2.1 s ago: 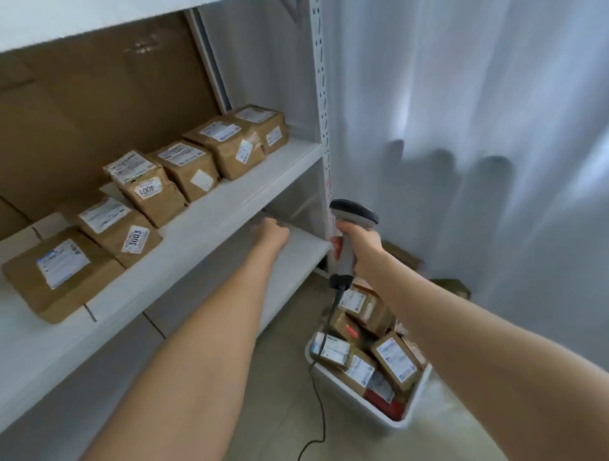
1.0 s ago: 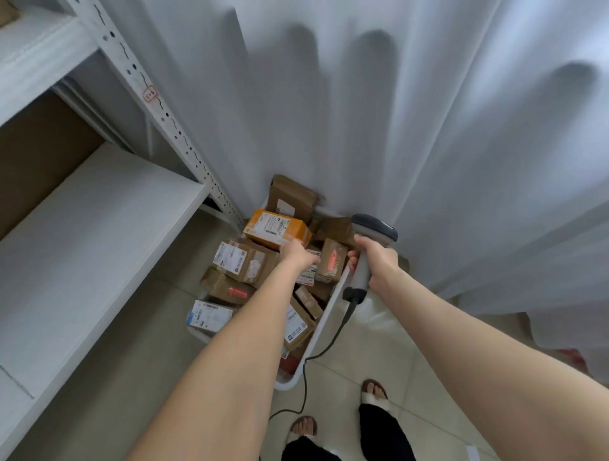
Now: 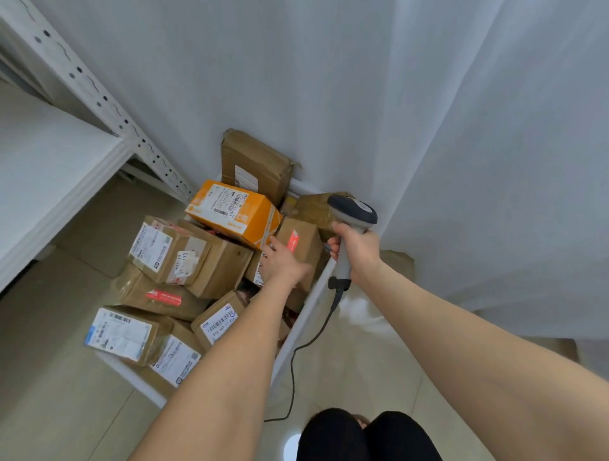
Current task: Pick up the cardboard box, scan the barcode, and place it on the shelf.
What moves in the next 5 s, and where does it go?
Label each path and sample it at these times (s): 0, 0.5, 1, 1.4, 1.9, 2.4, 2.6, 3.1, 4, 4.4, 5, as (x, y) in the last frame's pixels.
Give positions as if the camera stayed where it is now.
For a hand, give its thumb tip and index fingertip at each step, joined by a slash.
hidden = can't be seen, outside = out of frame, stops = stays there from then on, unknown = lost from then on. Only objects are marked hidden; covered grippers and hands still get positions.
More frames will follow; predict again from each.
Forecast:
gray corded barcode scanner: (347, 236) (321, 109) hidden hidden hidden hidden hidden hidden hidden hidden hidden
small cardboard box with wraparound label: (298, 249) (240, 158) hidden hidden hidden hidden hidden hidden hidden hidden hidden
left hand: (309, 268)/(268, 235) (230, 159)/(206, 160) unknown
right hand: (334, 226)/(336, 232) (290, 100)/(294, 109) unknown

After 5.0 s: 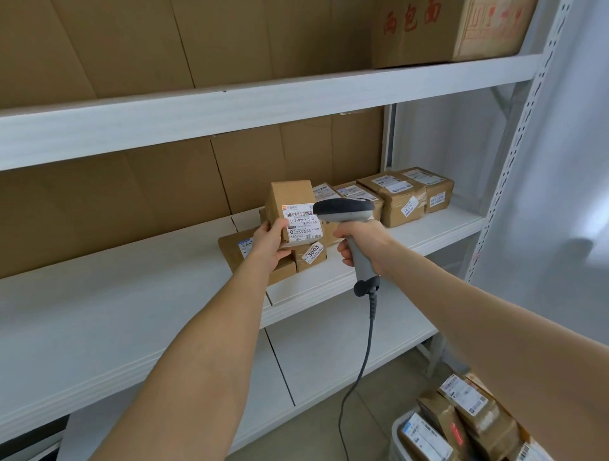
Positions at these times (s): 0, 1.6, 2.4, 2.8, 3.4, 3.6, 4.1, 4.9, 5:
gray corded barcode scanner: (355, 240) (371, 189) (389, 179) (393, 181) (465, 232) (521, 283) outside (567, 431) (548, 424)
small cardboard box with wraparound label: (294, 214) (324, 179) (348, 183) (359, 184) stops
left hand: (288, 223)/(282, 223) (312, 164)/(317, 183) unknown
right hand: (334, 235)/(338, 236) (360, 177)/(367, 187) (379, 165)/(386, 177) (383, 170)/(391, 178) (451, 218)/(454, 224) (505, 265)/(506, 273) outside (554, 411)/(554, 418) (537, 406)/(539, 414)

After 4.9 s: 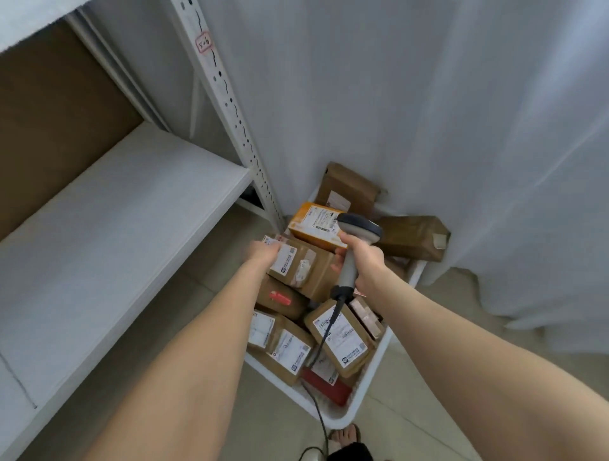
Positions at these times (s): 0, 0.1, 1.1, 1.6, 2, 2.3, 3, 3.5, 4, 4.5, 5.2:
gray corded barcode scanner: (354, 252) (343, 250) (340, 213) (311, 106) hidden hidden hidden hidden hidden hidden hidden
taped cardboard box with large label: (290, 261) (290, 261) (288, 209) (210, 129) (64, 16) outside outside outside outside outside outside
left hand: (281, 242)/(266, 251) (274, 242)/(263, 250) (260, 179)/(258, 167) outside unknown
right hand: (337, 237)/(341, 244) (327, 237)/(334, 243) (316, 202)/(324, 204) (211, 79)/(257, 103) unknown

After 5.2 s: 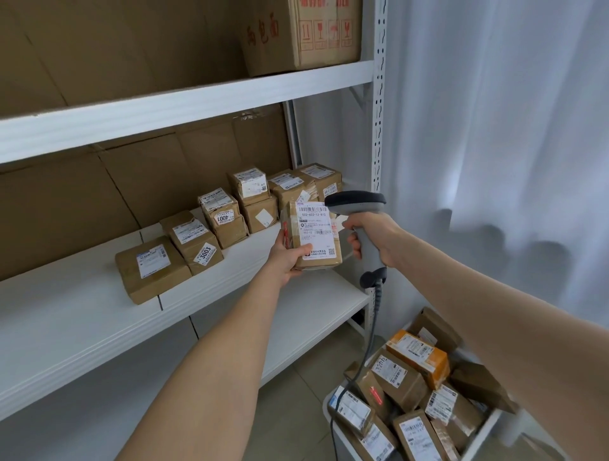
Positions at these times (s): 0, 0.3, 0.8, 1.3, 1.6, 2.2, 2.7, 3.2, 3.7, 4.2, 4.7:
gray corded barcode scanner: (363, 233) (364, 213) (341, 166) (337, 165) (338, 167) (343, 171) (414, 252) (482, 362) (480, 434) (445, 442) (459, 421)
taped cardboard box with large label: (313, 234) (312, 216) (307, 164) (318, 160) (321, 165) (321, 163) (316, 161) stops
rounded cardboard box with white label: (419, 439) (419, 439) (419, 439) (419, 439) (419, 439) (419, 439) (419, 439) (419, 439) (419, 439) (420, 441) (428, 414)
left hand: (314, 250)/(295, 229) (313, 223)/(294, 215) (299, 151)/(299, 165) (313, 144)/(307, 157) (317, 155)/(311, 162) (309, 155)/(307, 156) (358, 228)/(362, 229) (421, 347)/(412, 334) (431, 426)/(416, 421) (419, 436)/(419, 440) (417, 405)/(414, 409)
right hand: (344, 229)/(346, 230) (344, 203)/(348, 206) (327, 155)/(335, 161) (328, 154)/(333, 161) (331, 157)/(335, 161) (334, 161)/(337, 165) (403, 240)/(405, 245) (472, 345)/(471, 350) (465, 418)/(469, 427) (433, 430)/(437, 436) (444, 411)/(453, 414)

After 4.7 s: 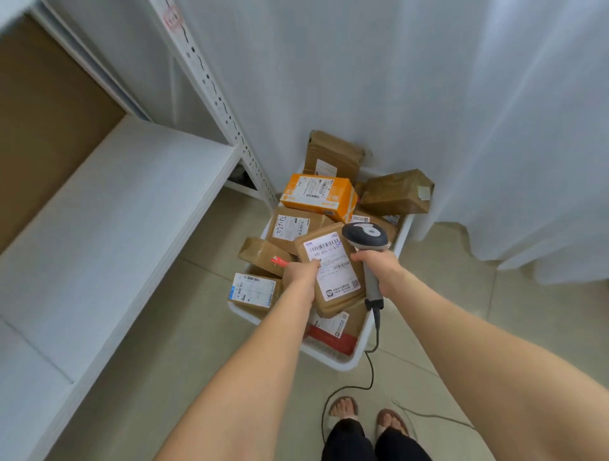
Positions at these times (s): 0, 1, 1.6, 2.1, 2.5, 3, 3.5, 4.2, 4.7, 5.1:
gray corded barcode scanner: (369, 259) hidden hidden hidden hidden hidden hidden hidden outside outside
rounded cardboard box with white label: (332, 268) hidden hidden hidden hidden hidden hidden hidden hidden outside

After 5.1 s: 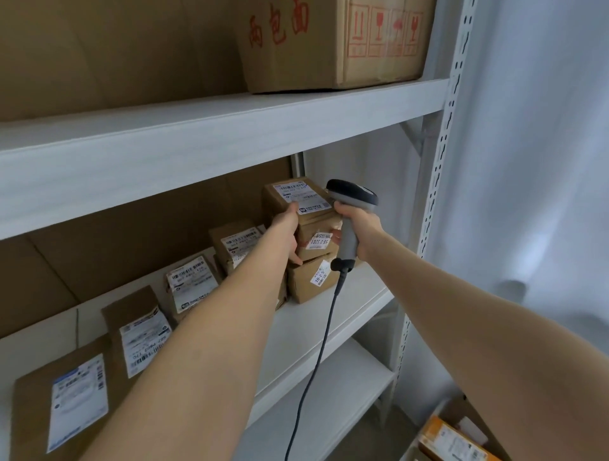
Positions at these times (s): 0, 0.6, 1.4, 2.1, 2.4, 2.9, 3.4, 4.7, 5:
gray corded barcode scanner: (349, 220) (375, 237) outside outside outside outside outside outside outside
rounded cardboard box with white label: (304, 214) (305, 221) (332, 244) stops
left hand: (300, 202)/(293, 222) (294, 209)/(275, 207) outside/(477, 436) outside outside outside outside outside outside/(603, 433)
right hand: (332, 208)/(342, 212) (356, 225)/(363, 228) outside outside outside outside outside outside outside

